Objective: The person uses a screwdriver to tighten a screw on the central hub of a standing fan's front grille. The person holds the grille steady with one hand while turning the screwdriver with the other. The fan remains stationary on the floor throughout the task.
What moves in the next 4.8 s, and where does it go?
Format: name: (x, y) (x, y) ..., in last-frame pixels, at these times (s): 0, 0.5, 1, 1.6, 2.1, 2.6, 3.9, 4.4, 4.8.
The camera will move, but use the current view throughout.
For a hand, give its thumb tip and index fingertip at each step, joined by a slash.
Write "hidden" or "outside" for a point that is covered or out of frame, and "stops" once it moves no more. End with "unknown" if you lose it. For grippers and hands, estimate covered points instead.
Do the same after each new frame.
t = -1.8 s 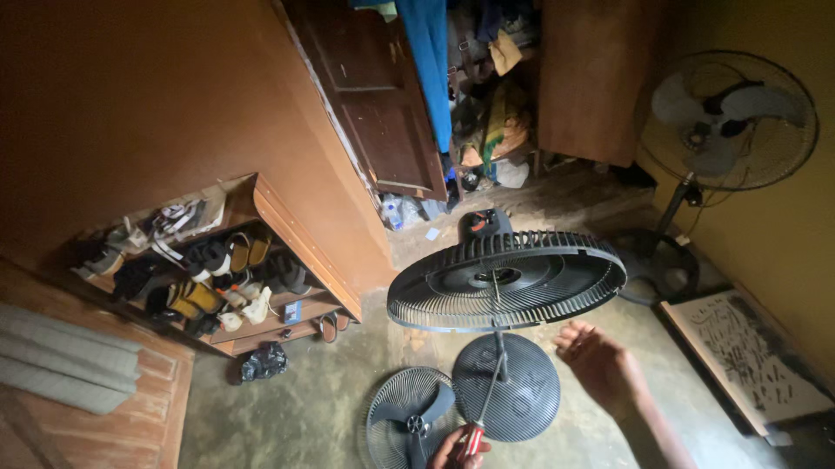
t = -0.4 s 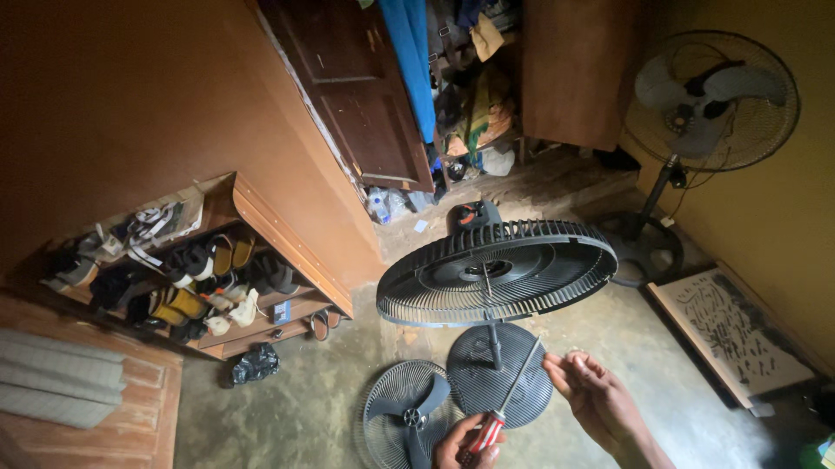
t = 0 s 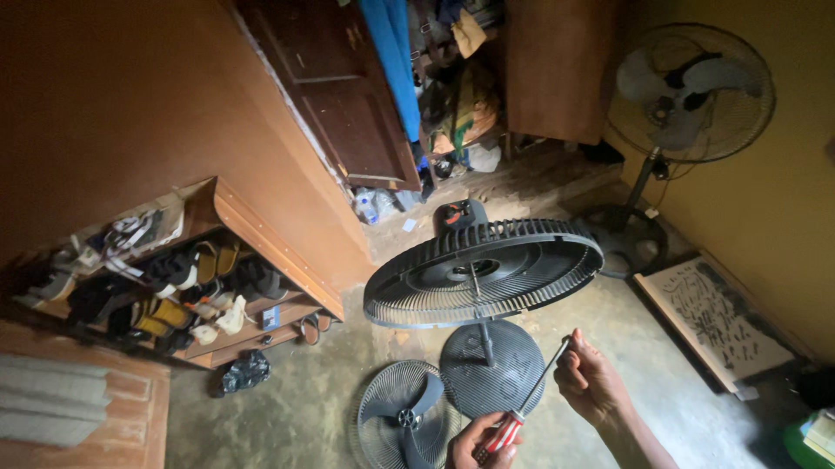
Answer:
red and white handled screwdriver: (517, 414) (512, 413) (507, 414) (506, 406) (504, 403) (496, 399) (489, 385) (494, 362) (494, 330)
left hand: (509, 448)/(504, 416) (503, 442)/(499, 414) (496, 442)/(490, 417) (498, 438)/(494, 412) (491, 426)/(488, 407) (493, 430)/(481, 404) (491, 417)/(478, 391) (497, 386)/(489, 370) (500, 351)/(488, 338)
right hand: (581, 335)/(575, 354) (580, 328)/(575, 345) (573, 329)/(566, 343) (565, 322)/(551, 333) (560, 320)/(551, 334) (594, 295)/(576, 307) (598, 237)/(604, 225) (591, 229)/(600, 226) (574, 218)/(585, 212)

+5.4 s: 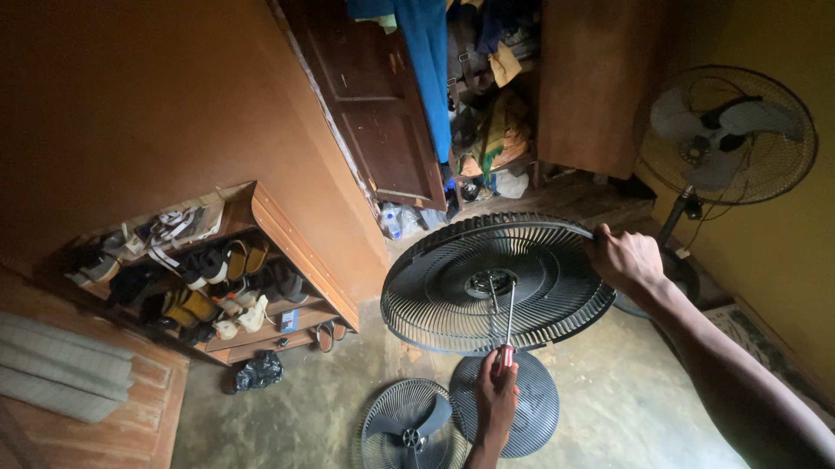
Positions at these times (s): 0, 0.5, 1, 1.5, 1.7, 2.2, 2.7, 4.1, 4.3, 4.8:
left hand: (514, 364)/(501, 350) (515, 363)/(504, 350) (513, 363)/(502, 351) (514, 360)/(501, 349) (495, 360)/(499, 345) (524, 363)/(499, 344) (506, 363)/(503, 340) (501, 355)/(491, 337) (503, 361)/(493, 337) (507, 356)/(504, 335)

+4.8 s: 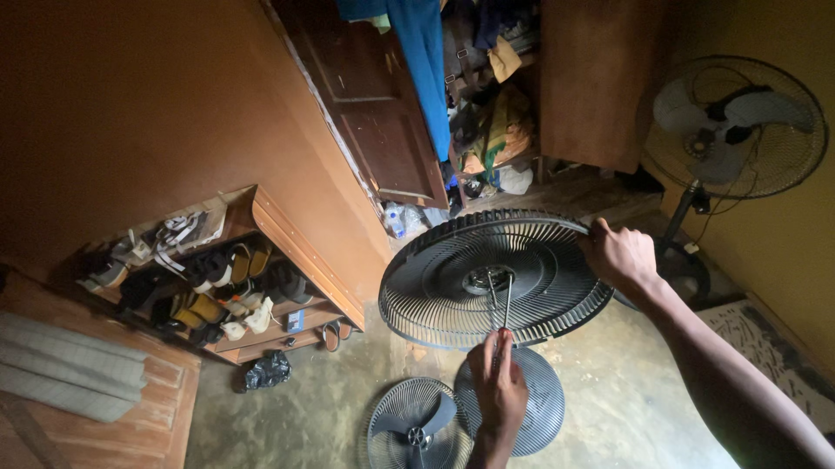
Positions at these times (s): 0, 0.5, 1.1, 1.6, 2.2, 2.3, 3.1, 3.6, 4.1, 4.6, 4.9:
red and white handled screwdriver: (505, 328) (509, 328) (514, 333) (514, 330) (512, 325) (514, 325) (516, 330) (516, 329) (518, 327) stops
left hand: (507, 354)/(503, 333) (516, 358)/(500, 332) (525, 362)/(501, 340) (507, 355)/(499, 339) (504, 346)/(515, 339) (511, 345)/(517, 338) (524, 347)/(500, 336) (529, 346)/(500, 325) (525, 342)/(500, 329) (526, 341)/(527, 343) (518, 339)/(528, 330)
right hand: (581, 234)/(597, 234) (588, 239)/(605, 234) (585, 240)/(604, 236) (571, 231)/(590, 220) (575, 230)/(591, 219) (575, 230)/(593, 218) (573, 232)/(594, 222) stops

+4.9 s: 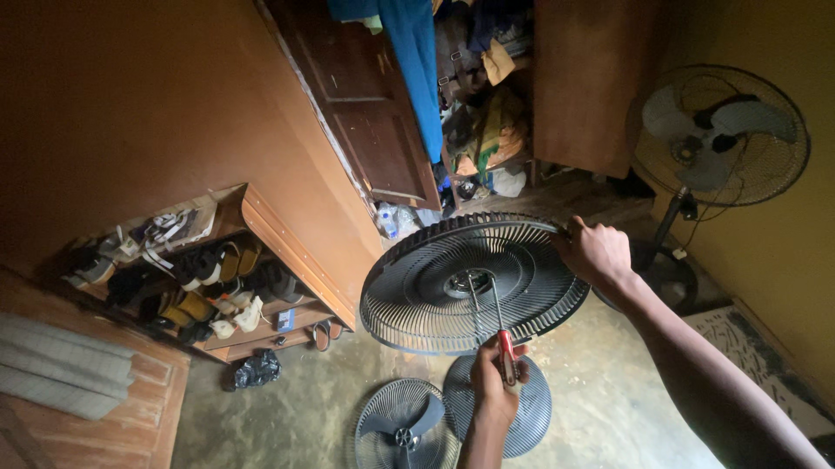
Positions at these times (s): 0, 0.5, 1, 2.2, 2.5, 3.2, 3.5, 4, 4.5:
red and white handled screwdriver: (502, 330) (500, 333) (494, 331) (495, 327) (496, 327) (496, 358) (471, 390) (463, 395) (439, 362)
left hand: (496, 342)/(506, 334) (491, 346)/(501, 340) (499, 352)/(485, 327) (486, 343)/(490, 324) (493, 346)/(489, 328) (495, 378)/(492, 362) (462, 411)/(462, 393) (455, 419)/(454, 399) (447, 402)/(438, 358)
right hand: (551, 236)/(573, 229) (553, 234)/(575, 231) (553, 233)/(574, 232) (558, 233)/(577, 230) (558, 237)/(579, 233) (567, 231)/(585, 236) (554, 237)/(586, 224) (534, 235)/(565, 216) (526, 230)/(542, 211)

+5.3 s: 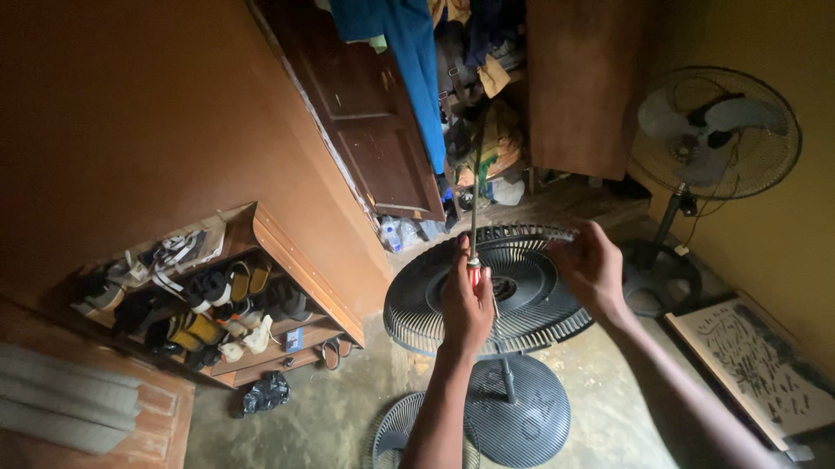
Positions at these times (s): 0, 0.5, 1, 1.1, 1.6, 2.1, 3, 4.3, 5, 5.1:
red and white handled screwdriver: (474, 261) (474, 261) (477, 264) (476, 266) (471, 283) (469, 283) (463, 279) (462, 273) (453, 282) (451, 308)
left hand: (487, 271)/(466, 244) (483, 274)/(467, 247) (484, 285)/(475, 254) (482, 288)/(476, 254) (458, 308)/(475, 273) (456, 303)/(472, 271) (451, 299)/(471, 267) (452, 294)/(463, 262) (457, 299)/(457, 261) (456, 329)/(456, 294)
right hand: (552, 247)/(566, 227) (532, 266)/(522, 252) (521, 248)/(520, 258) (529, 245)/(525, 258) (556, 236)/(546, 235) (562, 231)/(555, 233) (553, 225)/(548, 232) (541, 231)/(538, 235) (537, 233)/(543, 224) (537, 229)/(543, 216)

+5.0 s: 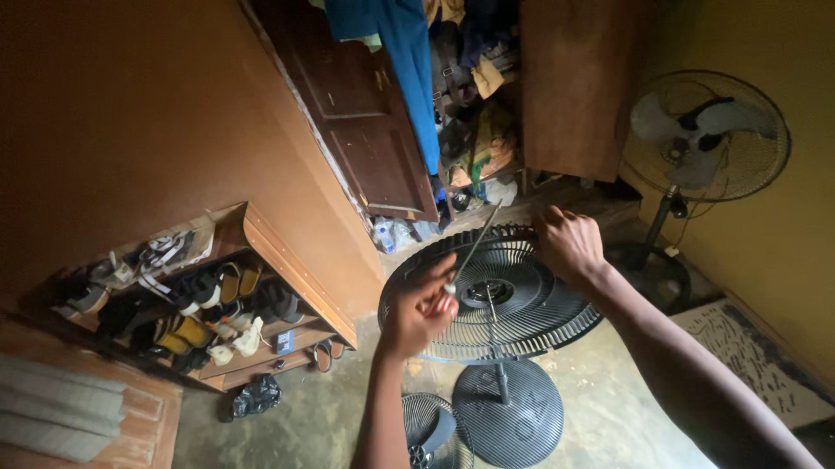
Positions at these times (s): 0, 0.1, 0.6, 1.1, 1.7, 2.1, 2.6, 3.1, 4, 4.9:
red and white handled screwdriver: (450, 288) (448, 314) (475, 377) (490, 349) (492, 343) (490, 343) (490, 341) (486, 341) (479, 337) (479, 330)
left hand: (455, 305)/(455, 267) (454, 336)/(454, 299) (484, 398)/(478, 367) (498, 373)/(482, 344) (498, 362)/(483, 338) (496, 361)/(483, 338) (490, 354)/(482, 339) (477, 357)/(486, 346) (474, 362)/(447, 347) (496, 354)/(464, 330)
right hand: (534, 237)/(540, 228) (534, 233)/(539, 220) (538, 227)/(542, 210) (537, 229)/(542, 209) (534, 229)/(542, 214) (531, 231)/(540, 212) (528, 234)/(540, 218) stops

